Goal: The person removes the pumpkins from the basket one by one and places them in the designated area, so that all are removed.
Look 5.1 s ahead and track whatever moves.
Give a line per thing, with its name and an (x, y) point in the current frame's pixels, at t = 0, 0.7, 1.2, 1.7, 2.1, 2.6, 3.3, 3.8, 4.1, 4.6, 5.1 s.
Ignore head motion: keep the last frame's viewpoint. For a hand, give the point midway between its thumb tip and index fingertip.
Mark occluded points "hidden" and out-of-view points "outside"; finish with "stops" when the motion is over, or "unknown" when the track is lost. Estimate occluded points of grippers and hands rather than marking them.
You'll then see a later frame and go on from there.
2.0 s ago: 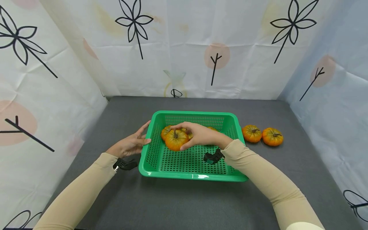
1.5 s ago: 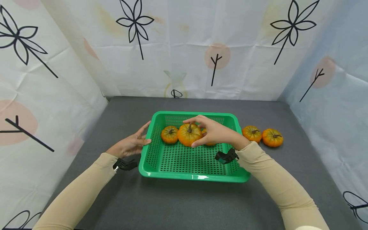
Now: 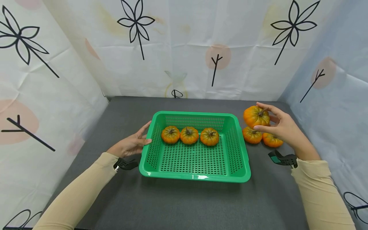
small orange pumpkin: (256, 118) (277, 127) (288, 131) (294, 132) (296, 134) (296, 139) (294, 140) stops
right hand: (255, 116) (275, 124) (287, 126) (293, 127) (297, 129) (297, 135) stops

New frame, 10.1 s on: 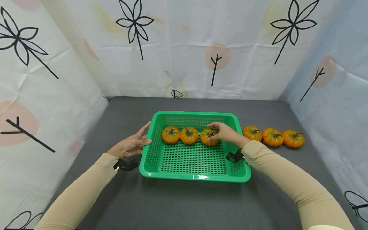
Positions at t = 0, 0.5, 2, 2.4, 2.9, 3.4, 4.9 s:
small orange pumpkin: (210, 137) (209, 139) (208, 138) (212, 130) (223, 125) (240, 123) (259, 149)
right hand: (206, 133) (206, 137) (204, 135) (209, 128) (220, 122) (238, 120) (257, 147)

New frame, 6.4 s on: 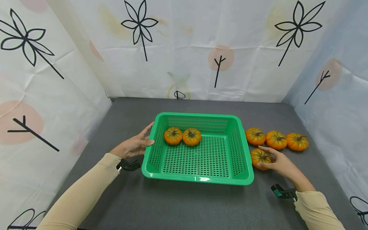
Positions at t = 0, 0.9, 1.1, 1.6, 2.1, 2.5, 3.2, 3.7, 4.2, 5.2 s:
right hand: (257, 156) (257, 156) (257, 155) (262, 152) (267, 131) (252, 117) (204, 123) (193, 130) (191, 133) (189, 137)

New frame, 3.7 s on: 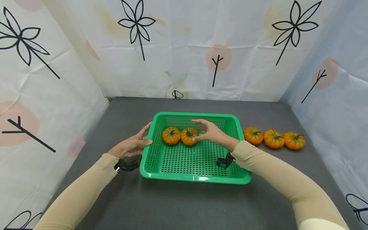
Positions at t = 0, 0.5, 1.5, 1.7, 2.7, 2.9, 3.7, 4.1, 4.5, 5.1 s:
small orange pumpkin: (190, 137) (190, 137) (190, 137) (190, 138) (194, 134) (193, 133) (199, 130) (207, 130) (219, 129) (244, 130)
right hand: (191, 130) (189, 132) (187, 137) (187, 137) (190, 133) (189, 132) (194, 129) (202, 129) (214, 128) (241, 128)

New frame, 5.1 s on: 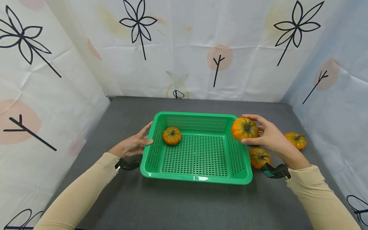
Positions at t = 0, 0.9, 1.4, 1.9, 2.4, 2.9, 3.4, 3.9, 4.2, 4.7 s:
small orange pumpkin: (245, 130) (270, 141) (280, 150) (283, 155) (282, 160) stops
right hand: (242, 128) (268, 138) (278, 145) (281, 150) (282, 155) (280, 156) stops

